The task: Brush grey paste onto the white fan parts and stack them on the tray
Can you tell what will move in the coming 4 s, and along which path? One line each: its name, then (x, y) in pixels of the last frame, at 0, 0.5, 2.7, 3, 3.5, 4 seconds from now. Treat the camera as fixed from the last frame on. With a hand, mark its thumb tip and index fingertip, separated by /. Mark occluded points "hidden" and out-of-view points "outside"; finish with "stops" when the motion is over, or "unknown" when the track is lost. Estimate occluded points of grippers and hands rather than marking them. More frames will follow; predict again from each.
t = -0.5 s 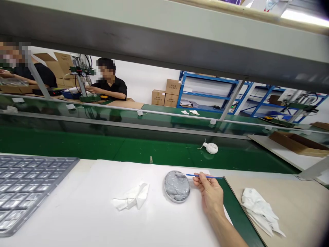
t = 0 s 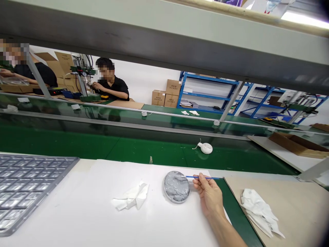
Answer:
thin blue paste brush: (200, 177) (197, 176) (200, 175) (195, 181) (191, 196) (188, 200)
round white fan part: (206, 148) (206, 148) hidden (165, 222) (159, 219) (158, 220)
right hand: (200, 174)/(200, 176) (202, 172)/(200, 175) (205, 171)/(205, 175) (201, 178)/(201, 180) (196, 191)/(195, 193) (193, 194)/(193, 195)

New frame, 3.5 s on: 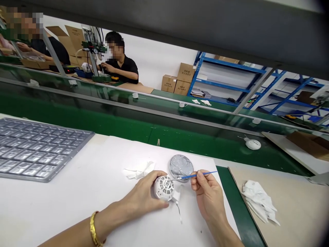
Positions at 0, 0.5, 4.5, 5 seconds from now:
thin blue paste brush: (194, 176) (191, 179) (207, 165) (208, 164)
right hand: (199, 172)/(198, 174) (197, 175)/(196, 176) (208, 163)/(207, 164) (211, 161)/(210, 164)

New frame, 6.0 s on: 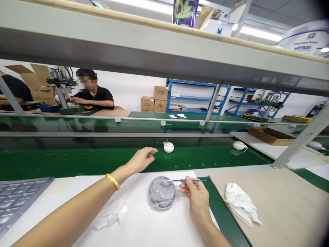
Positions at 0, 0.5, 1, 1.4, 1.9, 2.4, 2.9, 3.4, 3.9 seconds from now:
thin blue paste brush: (185, 180) (187, 180) (185, 180) (184, 181) (186, 181) (188, 182) (178, 198) (171, 206) (175, 205)
round white fan part: (169, 147) (163, 143) (140, 142) hidden outside outside (127, 236) (128, 236) (130, 235)
left hand: (154, 158)/(158, 153) (169, 155)/(172, 150) (145, 146)/(142, 138) (124, 183)/(117, 165) outside/(157, 228) outside/(149, 228) outside/(145, 214) stops
right hand: (187, 176)/(188, 179) (188, 176)/(189, 179) (186, 177)/(187, 178) (184, 177)/(184, 179) (187, 177)/(188, 180) (188, 179)/(189, 182) (182, 188)/(183, 194) (176, 195)/(178, 203) (179, 195)/(182, 202)

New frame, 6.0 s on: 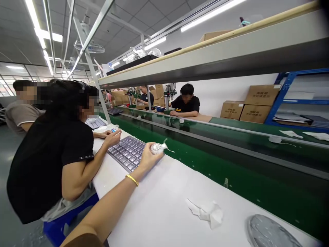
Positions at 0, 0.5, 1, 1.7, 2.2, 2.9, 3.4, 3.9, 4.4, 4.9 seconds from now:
round white fan part: (157, 149) (148, 145) (154, 145) (154, 145) hidden hidden hidden hidden hidden hidden
round white fan part: hidden hidden hidden hidden hidden hidden (261, 164) (237, 151) (277, 243) (266, 237)
left hand: (163, 154)/(156, 145) (148, 149)/(141, 143) unknown

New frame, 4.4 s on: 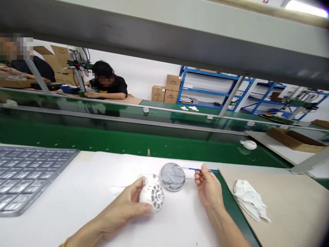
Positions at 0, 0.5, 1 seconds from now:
thin blue paste brush: (197, 170) (186, 182) (182, 184)
right hand: (202, 165)/(201, 170) (191, 174)/(191, 181) (188, 176)/(187, 182)

